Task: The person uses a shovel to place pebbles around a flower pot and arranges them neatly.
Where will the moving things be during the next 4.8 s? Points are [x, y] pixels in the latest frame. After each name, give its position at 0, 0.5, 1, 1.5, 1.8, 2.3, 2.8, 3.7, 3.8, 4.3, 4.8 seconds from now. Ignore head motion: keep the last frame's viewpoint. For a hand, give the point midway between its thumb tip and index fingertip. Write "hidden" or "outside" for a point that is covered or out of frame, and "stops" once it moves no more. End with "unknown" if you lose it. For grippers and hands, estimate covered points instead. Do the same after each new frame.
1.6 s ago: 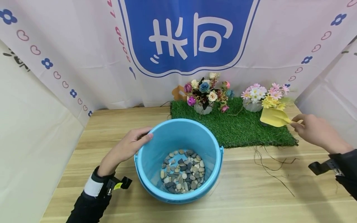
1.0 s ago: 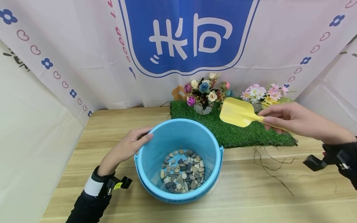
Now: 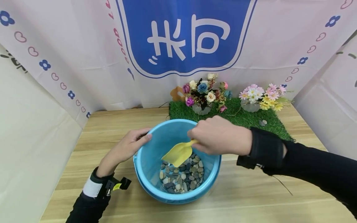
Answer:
yellow plastic shovel: [178, 154] [186, 164] [188, 165] [190, 176] [183, 164] [182, 167] [182, 173] [179, 177] [179, 177] [177, 175] [176, 175]
right hand: [191, 145] [186, 150] [188, 150] [191, 159] [187, 151] [184, 155] [186, 161] [186, 162] [187, 161] [188, 157] [187, 156]

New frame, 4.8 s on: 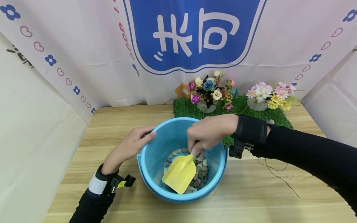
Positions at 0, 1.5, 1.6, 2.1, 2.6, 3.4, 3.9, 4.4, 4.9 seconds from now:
yellow plastic shovel: [180, 174] [185, 173] [185, 173] [185, 175] [185, 174] [186, 176] [186, 158] [178, 162] [176, 165]
right hand: [192, 155] [189, 159] [189, 160] [190, 162] [190, 162] [191, 159] [188, 141] [183, 150] [181, 154]

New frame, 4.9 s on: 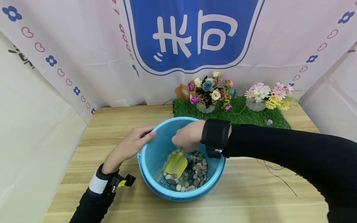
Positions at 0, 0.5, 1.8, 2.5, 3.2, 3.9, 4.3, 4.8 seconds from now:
yellow plastic shovel: [176, 164] [176, 169] [179, 170] [175, 168] [176, 160] [177, 171] stops

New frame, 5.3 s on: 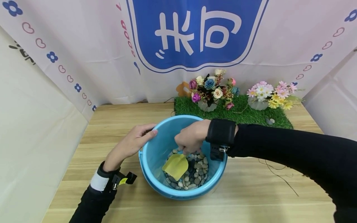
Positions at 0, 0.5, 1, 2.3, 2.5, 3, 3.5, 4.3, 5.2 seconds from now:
yellow plastic shovel: [176, 166] [177, 166] [178, 168] [180, 170] [180, 170] [178, 168] [182, 159] [210, 134] [261, 119]
dark gray oblong pebble: hidden hidden hidden [174, 182] [174, 182] [171, 180] [172, 170] [198, 140] [248, 118]
right hand: [183, 156] [186, 155] [185, 155] [190, 153] [191, 152] [192, 150] [199, 144] [230, 130] [279, 124]

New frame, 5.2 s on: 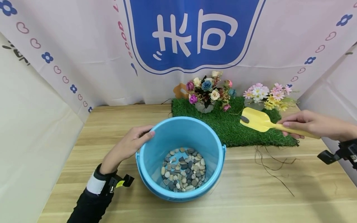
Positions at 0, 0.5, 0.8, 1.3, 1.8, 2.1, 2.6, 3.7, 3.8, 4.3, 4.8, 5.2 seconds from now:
yellow plastic shovel: [257, 120] [269, 120] [272, 123] [274, 124] [276, 124] [276, 125] [276, 126] [282, 117] [280, 114] [250, 119] [200, 129] [178, 138]
dark gray oblong pebble: [245, 120] [257, 118] [260, 121] [263, 122] [265, 122] [264, 124] stops
right hand: [274, 125] [285, 128] [286, 131] [288, 133] [288, 133] [288, 134] [286, 134] [298, 124] [295, 124] [270, 128] [221, 130] [196, 136]

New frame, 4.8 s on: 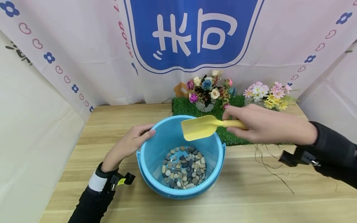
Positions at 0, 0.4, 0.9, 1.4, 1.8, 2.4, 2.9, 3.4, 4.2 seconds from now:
yellow plastic shovel: [200, 128] [179, 137] [177, 144] [183, 145] [186, 149] [181, 157] [176, 165] [175, 161] [180, 165]
right hand: [221, 129] [196, 134] [188, 134] [184, 134] [184, 134] [179, 141] [175, 151] [174, 148] [176, 151]

